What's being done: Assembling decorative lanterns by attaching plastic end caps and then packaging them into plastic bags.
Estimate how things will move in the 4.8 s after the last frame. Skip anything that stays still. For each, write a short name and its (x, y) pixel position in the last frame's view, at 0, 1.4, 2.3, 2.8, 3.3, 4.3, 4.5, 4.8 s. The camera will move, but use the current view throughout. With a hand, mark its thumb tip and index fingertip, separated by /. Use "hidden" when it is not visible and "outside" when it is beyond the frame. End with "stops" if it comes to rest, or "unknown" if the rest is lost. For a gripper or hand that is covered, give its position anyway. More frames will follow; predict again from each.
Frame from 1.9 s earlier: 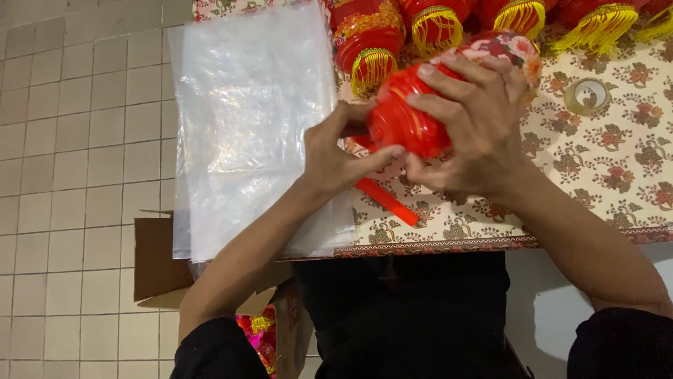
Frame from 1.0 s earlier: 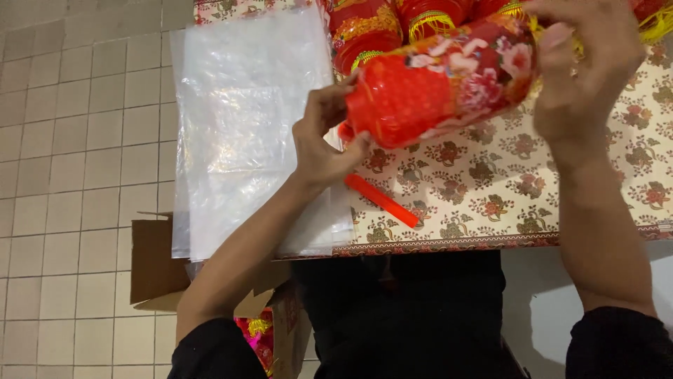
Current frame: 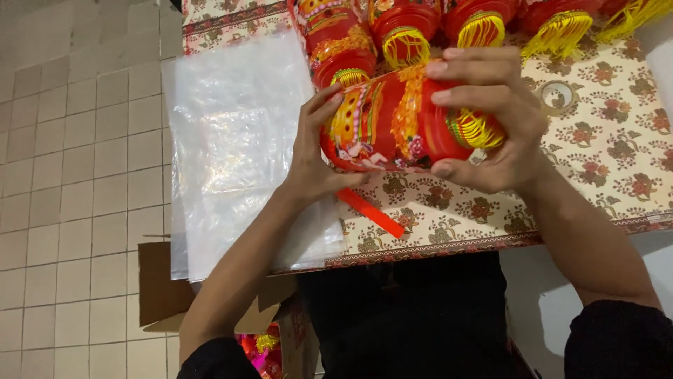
red lantern with yellow tassel: (405, 118) (387, 95) (399, 126) (396, 122) (407, 138) (400, 122) (414, 145) (419, 156)
left hand: (374, 170)/(338, 101) (376, 154)/(316, 93) (370, 177)/(328, 108) (373, 158)/(324, 110) (377, 165)/(340, 117) (372, 155)/(338, 110) (379, 170)/(355, 118) (380, 181)/(369, 118)
right hand: (432, 168)/(439, 101) (452, 114)/(435, 64) (468, 83)/(456, 85) (569, 30)/(515, 93) (486, 110)/(467, 87) (533, 56)/(508, 79) (488, 128)/(452, 98) (471, 145)/(459, 121)

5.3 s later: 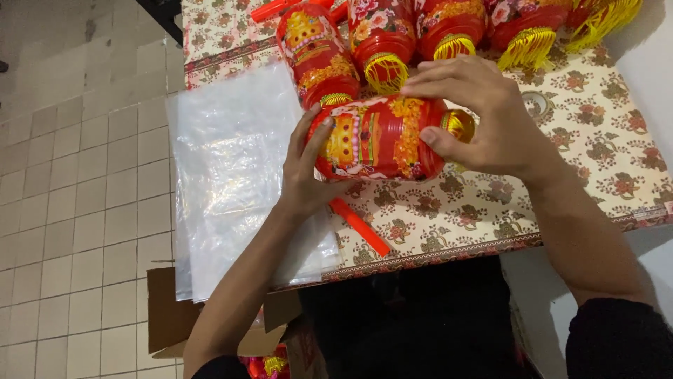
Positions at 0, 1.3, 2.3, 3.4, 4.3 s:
red lantern with yellow tassel: (387, 138) (357, 104) (266, 89) (272, 95) (236, 98)
left hand: (360, 172)/(329, 125) (348, 172)/(289, 109) (256, 151)/(294, 117) (301, 146)/(309, 114) (261, 137)/(272, 112)
right hand: (418, 133)/(404, 96) (406, 151)/(411, 112) (344, 170)/(343, 148) (361, 147)/(358, 153) (342, 228)/(351, 220)

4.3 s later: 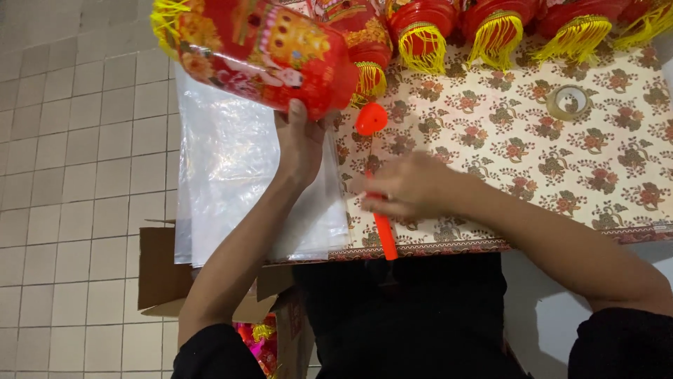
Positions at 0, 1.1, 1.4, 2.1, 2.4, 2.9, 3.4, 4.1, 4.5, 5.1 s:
red lantern with yellow tassel: (263, 53) (239, 41) (255, 43) (358, 103) (384, 114) (401, 98) (403, 114) (418, 143) (393, 107) (423, 94)
red plastic lantern handle stick: (382, 219) (463, 137) (469, 135) (493, 154) (489, 238) (535, 238) hidden hidden hidden hidden
left hand: (288, 100)/(298, 74) (233, 86)/(277, 52) (237, 83)/(281, 42) (295, 88)/(365, 98) (321, 87)/(369, 172) (418, 157)/(359, 57) (403, 156)/(397, 109) (388, 181)/(421, 130) (358, 136)/(396, 103) (300, 200)/(298, 180)
right hand: (361, 209)/(369, 201) (396, 136)/(400, 132) (400, 121)/(410, 116) (386, 128)/(399, 127) (383, 143)/(420, 131) (427, 126)/(421, 60) (462, 60)/(450, 33) (486, 76)/(438, 53) (428, 144)/(413, 62) (427, 147)/(438, 35)

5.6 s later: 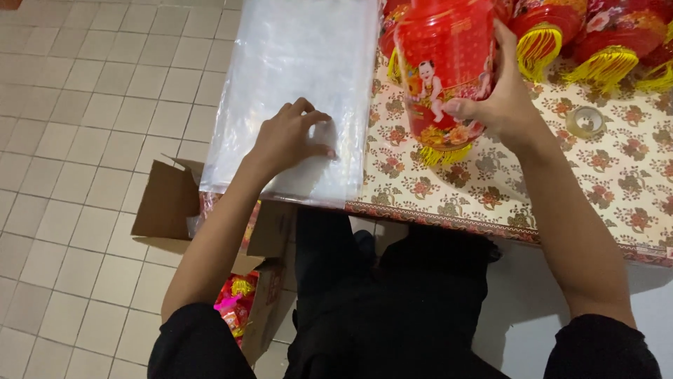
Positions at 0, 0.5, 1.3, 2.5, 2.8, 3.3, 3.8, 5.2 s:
red lantern with yellow tassel: (447, 72) (451, 67) (507, 56) (492, 152) (470, 178) (454, 161) (443, 157) (413, 134)
clear plastic bag: (294, 100) (294, 102) (302, 124) (302, 119) (317, 123) (320, 141) (333, 142) (337, 136)
left hand: (334, 158)/(327, 121) (296, 108)/(296, 102) (350, 136)/(336, 99) (360, 133)/(362, 120) (365, 144)/(375, 131) (391, 158)/(408, 143) (403, 161)/(412, 146) (414, 216)/(413, 153)
right hand: (446, 105)/(480, 19) (444, 104)/(496, 19) (502, 95)/outside (513, 175)/(467, 100) (486, 191)/(427, 133) (457, 196)/(440, 108) (447, 154)/(447, 123) (429, 189)/(477, 126)

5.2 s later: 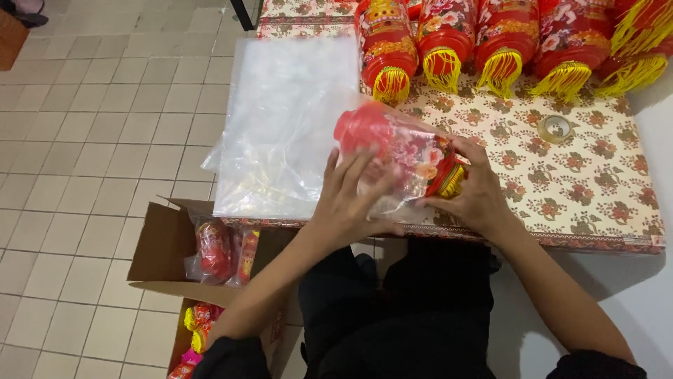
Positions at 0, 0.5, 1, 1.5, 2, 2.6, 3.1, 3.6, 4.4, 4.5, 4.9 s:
red lantern with yellow tassel: (400, 153) (394, 154) (354, 139) (335, 133) (335, 139) (340, 133) (338, 144) (352, 146) (359, 162) (362, 160) (369, 161)
clear plastic bag: (331, 160) (337, 160) (378, 173) (380, 169) (382, 176) (382, 166) (384, 173) (397, 156) (400, 166) (402, 166) (410, 162)
left hand: (410, 229)/(402, 169) (390, 210)/(389, 212) (420, 252)/(416, 257) (405, 248)/(406, 252) (416, 262)/(414, 264) (356, 231)/(350, 197) (315, 185)/(332, 184) (267, 188)/(299, 174) (297, 170)/(306, 149) (298, 177)/(310, 142) (361, 165)/(359, 140)
right hand: (421, 203)/(457, 140) (426, 203)/(447, 171) (399, 189)/(395, 160) (424, 174)/(419, 157) (411, 188)/(401, 162) (506, 176)/(500, 168) (438, 295)/(430, 252) (503, 189)/(493, 186) (508, 151)/(497, 152) (504, 153)/(493, 155) (517, 153)/(504, 155)

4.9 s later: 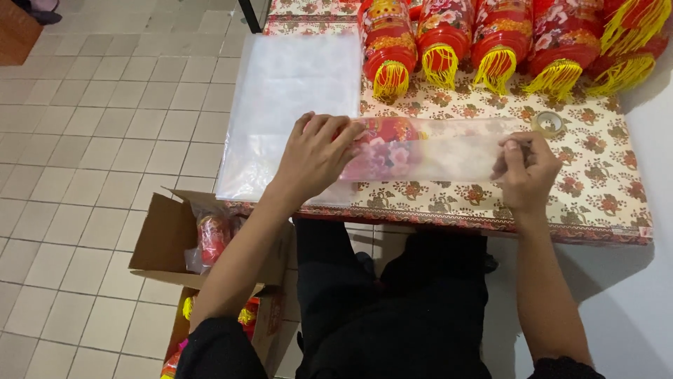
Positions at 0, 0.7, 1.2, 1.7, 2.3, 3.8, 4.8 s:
red lantern with yellow tassel: (370, 147) (366, 148) (371, 151) (400, 94) (421, 145) (441, 135) (353, 165)
red plastic lantern handle stick: hidden hidden hidden (457, 48) (477, 156) (518, 100) (414, 148)
clear plastic bag: (410, 149) (412, 150) (401, 150) (424, 60) (432, 91) (447, 124) (360, 145)
left hand: (363, 150)/(362, 126) (363, 137)/(359, 131) (381, 189)/(369, 124) (385, 124)/(369, 64) (377, 134)/(422, 114) (388, 127)/(407, 110) (289, 153)/(301, 124)
right hand: (512, 143)/(500, 144) (388, 166)/(382, 131) (394, 185)/(402, 118) (492, 132)/(573, 67) (459, 122)/(397, 68) (441, 171)/(458, 96) (357, 195)/(381, 144)

